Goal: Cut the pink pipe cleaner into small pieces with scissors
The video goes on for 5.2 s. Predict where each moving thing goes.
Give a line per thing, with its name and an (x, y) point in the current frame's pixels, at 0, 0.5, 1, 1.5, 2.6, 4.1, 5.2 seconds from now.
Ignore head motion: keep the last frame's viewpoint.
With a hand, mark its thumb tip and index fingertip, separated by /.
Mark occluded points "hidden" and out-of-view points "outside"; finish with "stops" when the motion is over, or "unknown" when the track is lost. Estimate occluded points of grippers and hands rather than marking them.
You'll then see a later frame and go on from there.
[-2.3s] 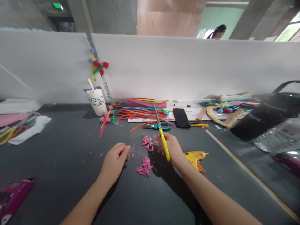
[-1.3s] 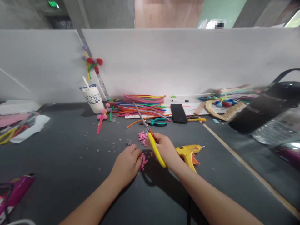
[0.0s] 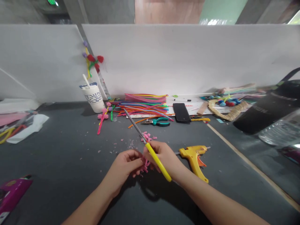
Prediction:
scissors with yellow and red handles: (146, 142) (140, 150) (140, 154) (140, 155) (139, 156) (139, 156) (143, 150)
small pink pipe cleaner piece: (143, 159) (118, 137) (110, 136) (108, 137) (107, 136) (107, 136) (117, 139)
left hand: (146, 159)/(145, 162) (120, 140)/(121, 140) (113, 139)/(114, 138) (112, 140)/(114, 139) (111, 139)/(112, 137) (110, 139)/(111, 137) (120, 142)/(122, 144)
right hand: (144, 156)/(146, 157) (139, 160)/(144, 156) (137, 164)/(144, 155) (138, 167)/(144, 158) (137, 165)/(143, 159) (138, 164)/(145, 161) (138, 159)/(145, 162)

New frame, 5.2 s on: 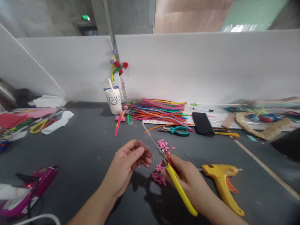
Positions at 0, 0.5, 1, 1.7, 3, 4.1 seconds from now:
scissors with yellow and red handles: (165, 160) (174, 152) (165, 158) (160, 164) stops
small pink pipe cleaner piece: (142, 144) (165, 170) (145, 147) (133, 140) stops
left hand: (145, 148)/(146, 151) (168, 173)/(167, 177) (149, 151)/(148, 152) (138, 145)/(138, 146) (136, 144)/(137, 145) (134, 143)/(135, 144)
right hand: (161, 170)/(168, 174) (165, 166)/(168, 171) (160, 173)/(170, 171) (156, 175)/(164, 166) (158, 174)/(166, 170) (161, 173)/(168, 172)

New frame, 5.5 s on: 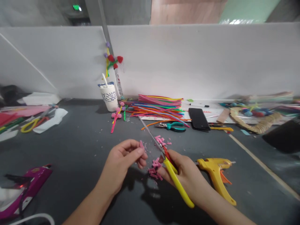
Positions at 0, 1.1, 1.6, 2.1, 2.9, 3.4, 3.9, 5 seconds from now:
scissors with yellow and red handles: (164, 155) (156, 162) (156, 163) (165, 156) (175, 148) (157, 160) (155, 162) (155, 162)
small pink pipe cleaner piece: (142, 145) (129, 137) (129, 137) (140, 144) (159, 163) (129, 135) stops
left hand: (145, 149)/(144, 152) (133, 142)/(133, 141) (133, 142)/(133, 141) (144, 148)/(143, 152) (160, 164)/(159, 167) (132, 140)/(133, 140) stops
right hand: (156, 170)/(163, 169) (151, 174)/(160, 171) (152, 174)/(162, 174) (158, 164)/(164, 171) (166, 160)/(170, 165) (153, 174)/(162, 169) (151, 172)/(159, 164) (152, 173)/(159, 169)

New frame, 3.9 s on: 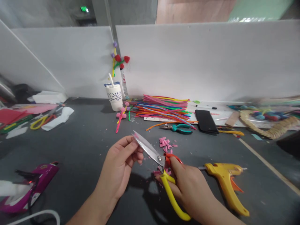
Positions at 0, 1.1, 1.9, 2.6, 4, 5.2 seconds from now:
scissors with yellow and red handles: (162, 164) (161, 164) (181, 151) (183, 150) (176, 153) (189, 137)
small pink pipe cleaner piece: (135, 137) (135, 136) (165, 166) (170, 170) (166, 167) hidden
left hand: (139, 142)/(141, 144) (138, 141)/(141, 142) (167, 166)/(165, 170) (174, 175)/(172, 181) (169, 171)/(166, 176) (161, 166)/(162, 171)
right hand: (158, 175)/(166, 167) (159, 176)/(166, 172) (169, 164)/(171, 169) (171, 164)/(174, 169) (173, 169)/(175, 170) (178, 148)/(186, 155)

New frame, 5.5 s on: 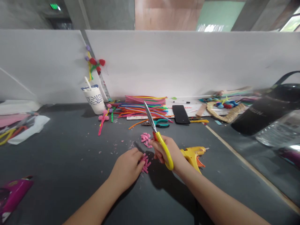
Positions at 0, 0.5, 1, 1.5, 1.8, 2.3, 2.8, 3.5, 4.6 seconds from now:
scissors with yellow and red handles: (156, 132) (151, 137) (148, 144) (142, 151) (141, 153) (141, 155) stops
small pink pipe cleaner piece: (143, 159) (140, 153) (143, 158) (122, 139) (116, 138) (113, 136) (112, 136) stops
left hand: (144, 159)/(145, 163) (140, 153)/(138, 150) (145, 159)/(145, 161) (125, 142)/(125, 143) (118, 140)/(118, 141) (114, 139)/(116, 138) (114, 139)/(116, 138) (114, 138)/(116, 137) (113, 138)/(114, 136)
right hand: (148, 142)/(153, 146) (146, 149)/(150, 152) (147, 159)/(148, 159) (137, 166)/(146, 159) (140, 162)/(146, 156) (141, 161)/(147, 156) (138, 164)/(146, 158) (139, 163)/(147, 159) (136, 165)/(145, 158)

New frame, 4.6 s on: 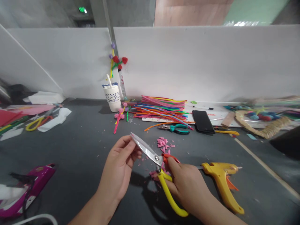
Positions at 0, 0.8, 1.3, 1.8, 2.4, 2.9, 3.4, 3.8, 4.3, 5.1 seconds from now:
scissors with yellow and red handles: (159, 164) (166, 161) (179, 151) (176, 156) (158, 162) (159, 163) (159, 163) (159, 163) (159, 165) (178, 150)
small pink pipe cleaner piece: (133, 137) (140, 140) (168, 169) (167, 169) (133, 136) (132, 137) (132, 137) (132, 137) (131, 137) (164, 167)
left hand: (135, 141)/(137, 139) (142, 144)/(144, 146) (170, 173)/(170, 179) (172, 175)/(169, 176) (135, 141)/(135, 140) (134, 142)/(135, 141) (134, 142)/(136, 140) (135, 143)/(136, 140) (135, 142)/(135, 139) (167, 168)/(167, 173)
right hand: (156, 173)/(165, 167) (161, 169)/(170, 173) (169, 166)/(171, 172) (168, 168)/(172, 172) (159, 173)/(163, 167) (159, 173)/(164, 165) (160, 173)/(164, 165) (160, 174)/(165, 167) (159, 175)/(165, 169) (168, 162)/(167, 165)

